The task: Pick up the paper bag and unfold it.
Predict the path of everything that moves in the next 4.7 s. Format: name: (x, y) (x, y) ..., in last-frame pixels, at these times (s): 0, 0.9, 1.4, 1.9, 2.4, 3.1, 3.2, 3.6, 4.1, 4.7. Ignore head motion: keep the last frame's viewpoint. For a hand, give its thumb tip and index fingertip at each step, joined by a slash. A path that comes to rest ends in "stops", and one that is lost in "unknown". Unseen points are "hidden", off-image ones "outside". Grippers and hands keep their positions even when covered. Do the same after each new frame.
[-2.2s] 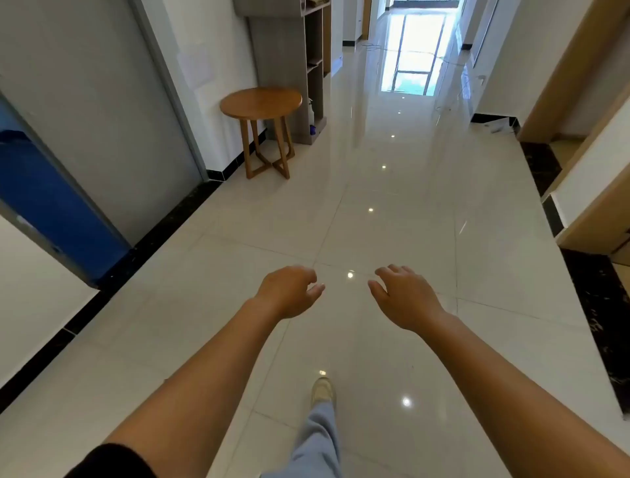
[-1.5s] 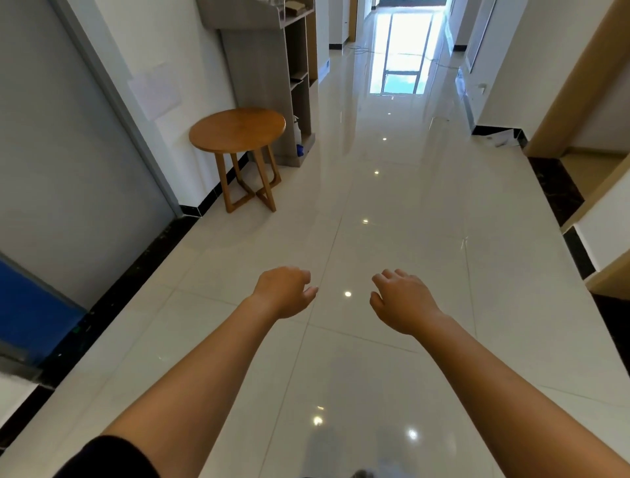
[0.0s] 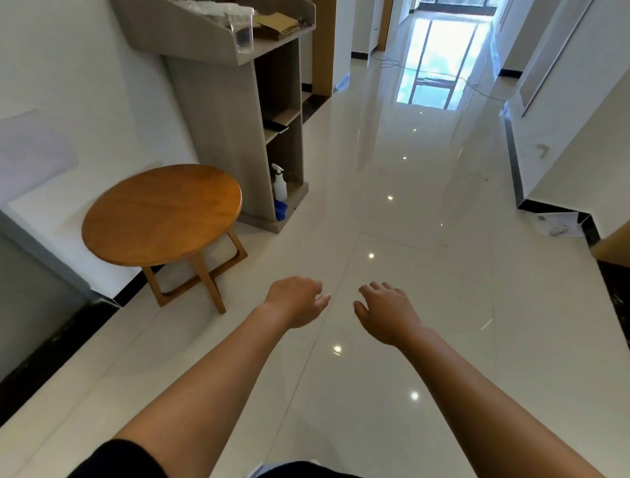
brown paper bag: (277, 22) (277, 22) (277, 22) (277, 22) (277, 22) (275, 11) (278, 13) (295, 32) (322, 56) (323, 58)
left hand: (331, 290)/(318, 292) (357, 136)/(349, 145) (315, 80)/(311, 89) (289, 44)/(284, 50) (276, 15)/(268, 24) (276, 13)/(259, 9) (275, 11)/(266, 14) (303, 29)/(293, 36) (313, 47)/(317, 48) (335, 63)/(327, 50)
right hand: (355, 297)/(359, 289) (371, 141)/(369, 142) (330, 86)/(328, 88) (293, 48)/(287, 45) (288, 5)/(284, 5) (293, 16)/(293, 15) (295, 14)/(295, 14) (305, 25)/(299, 27) (320, 48)/(314, 53) (320, 48)/(317, 56)

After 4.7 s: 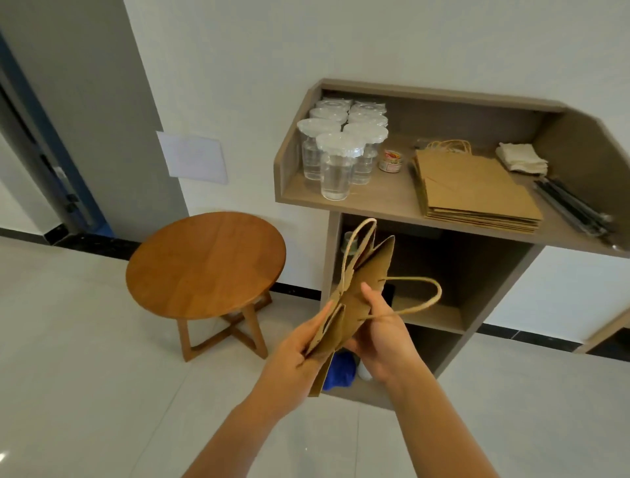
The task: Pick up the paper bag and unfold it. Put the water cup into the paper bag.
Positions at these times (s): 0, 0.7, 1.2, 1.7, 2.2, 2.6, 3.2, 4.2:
brown paper bag: (349, 306) (347, 332) (330, 317) (324, 312) (313, 351) (248, 306) (210, 259) (217, 260)
left hand: (338, 340)/(339, 301) (328, 303)/(335, 299) (278, 296)/(276, 276) (261, 292)/(259, 281) (278, 294)/(258, 272) (211, 268)/(215, 264) (176, 243)/(179, 250) (226, 178)/(229, 183)
right hand: (355, 285)/(337, 291) (341, 307)/(341, 319) (378, 310)/(374, 315) (378, 302)/(375, 304) (339, 299)/(336, 300) (267, 258)/(270, 266) (218, 227)/(219, 233) (231, 174)/(230, 175)

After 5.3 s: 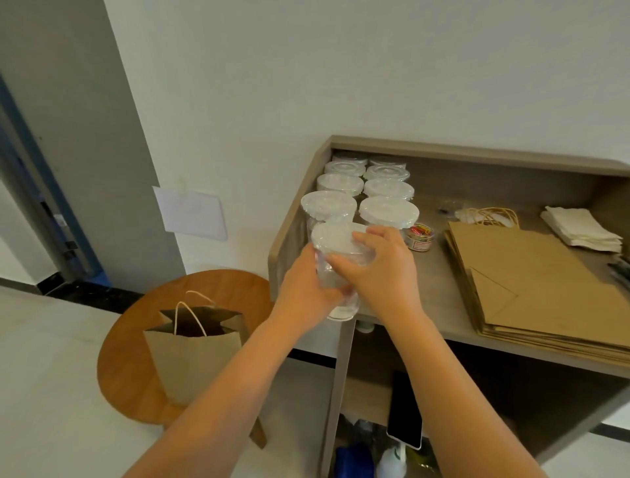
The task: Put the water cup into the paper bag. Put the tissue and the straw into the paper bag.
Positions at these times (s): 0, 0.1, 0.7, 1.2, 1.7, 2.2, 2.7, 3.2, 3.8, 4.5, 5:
brown paper bag: (197, 355) (197, 355) (197, 355) (197, 355) (205, 351) (196, 340) (206, 346) (198, 345) (190, 354) stops
lidded clear water cup: (341, 266) (332, 267) (180, 299) (189, 271) (180, 285) (203, 320) (193, 348) (193, 346) (194, 343) (194, 343) hidden
left hand: (362, 284)/(337, 240) (361, 289)/(324, 234) (201, 325)/(177, 272) (175, 304)/(182, 305) (193, 347)/(189, 304) (182, 349)/(181, 304) (175, 358)/(182, 306) (166, 358)/(177, 304) (178, 292)/(191, 277) (396, 351)/(406, 336) (562, 263)/(563, 263)
right hand: (329, 252)/(353, 225) (317, 255)/(340, 221) (146, 310)/(163, 250) (164, 279)/(192, 238) (157, 293)/(188, 255) (182, 334)/(207, 297) (174, 365)/(198, 324) (178, 365)/(199, 334) (184, 306)/(194, 304) (419, 362)/(438, 343) (579, 281)/(584, 273)

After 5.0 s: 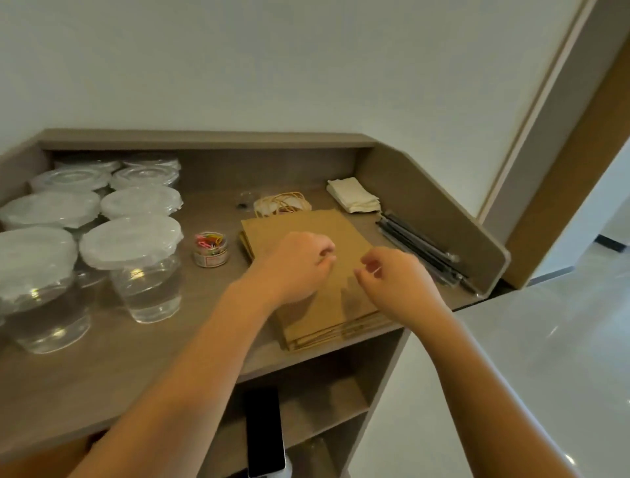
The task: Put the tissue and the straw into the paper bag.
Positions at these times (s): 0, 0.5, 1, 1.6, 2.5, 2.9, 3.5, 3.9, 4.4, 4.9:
white tissue: (353, 193) (353, 193) (353, 193) (350, 190) (351, 224) (354, 227) (359, 209) (293, 238) outside outside
wrapped black straw: hidden hidden hidden hidden hidden (420, 242) (372, 189) (304, 217) outside outside
left hand: (336, 251)/(338, 247) (351, 206)/(347, 210) (351, 202)/(346, 204) (355, 195)/(350, 196) (353, 198)/(348, 200) (356, 201)/(351, 202) (371, 183)/(372, 169) (303, 213)/(302, 192) outside outside
right hand: (353, 263)/(356, 251) (359, 208)/(354, 206) (357, 200)/(352, 194) (363, 183)/(358, 187) (404, 236)/(407, 235) (404, 226)/(406, 226) (353, 166)/(356, 172) (289, 194)/(288, 187) outside outside

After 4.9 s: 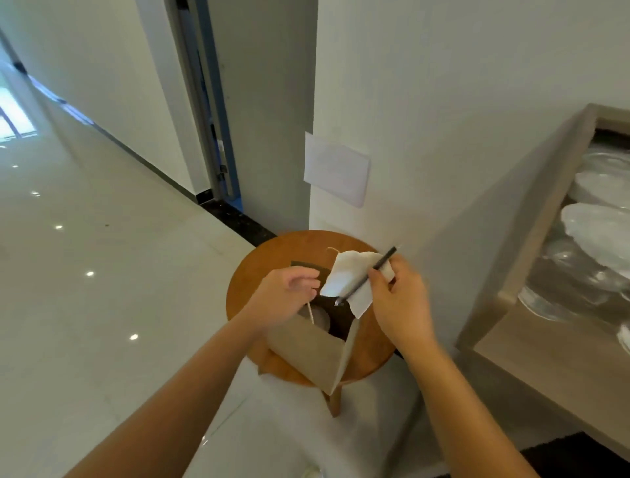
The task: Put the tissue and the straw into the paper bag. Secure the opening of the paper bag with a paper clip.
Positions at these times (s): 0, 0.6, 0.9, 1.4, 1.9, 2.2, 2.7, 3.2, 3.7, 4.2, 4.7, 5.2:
white tissue: (354, 278) (343, 288) (333, 326) (333, 326) (333, 326) (333, 326) (333, 326) (333, 326) (333, 326) (333, 326) (333, 326) hidden
wrapped black straw: (366, 276) (343, 269) (309, 267) stops
yellow paper clip: hidden hidden hidden hidden hidden hidden hidden hidden hidden outside (351, 224) (309, 283)
left hand: (316, 287)/(323, 275) (320, 245)/(327, 242) (338, 245)/(348, 245) (537, 229)/(545, 242) outside outside outside outside outside outside (353, 223)/(357, 234) (289, 309)/(312, 249)
right hand: (370, 264)/(371, 258) (346, 283)/(346, 280) (348, 285)/(349, 285) (499, 250)/(494, 251) outside outside outside outside outside outside (348, 221)/(339, 222) (310, 285)/(305, 289)

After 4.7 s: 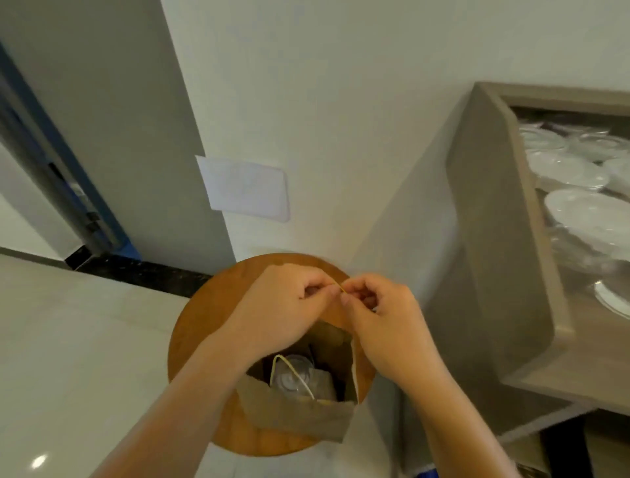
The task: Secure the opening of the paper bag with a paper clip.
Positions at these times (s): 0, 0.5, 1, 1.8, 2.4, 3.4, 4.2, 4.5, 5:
yellow paper clip: (341, 289) (293, 359) (299, 371) (368, 352) (320, 378) (328, 354) (301, 338) (300, 335) (294, 335)
left hand: (342, 286)/(351, 298) (276, 395)/(272, 305) (302, 350)/(296, 335) (307, 357)/(302, 320) (300, 341)/(298, 337) (300, 341)/(289, 343) (299, 342)/(285, 346) (296, 341)/(282, 343) (291, 344)/(277, 347)
right hand: (335, 286)/(329, 296) (295, 361)/(292, 368) (301, 370)/(298, 374) (368, 353)/(365, 351) (325, 375)/(319, 385) (333, 349)/(328, 346) (304, 330)/(293, 330) (306, 328)/(300, 323) (298, 326)/(288, 325)

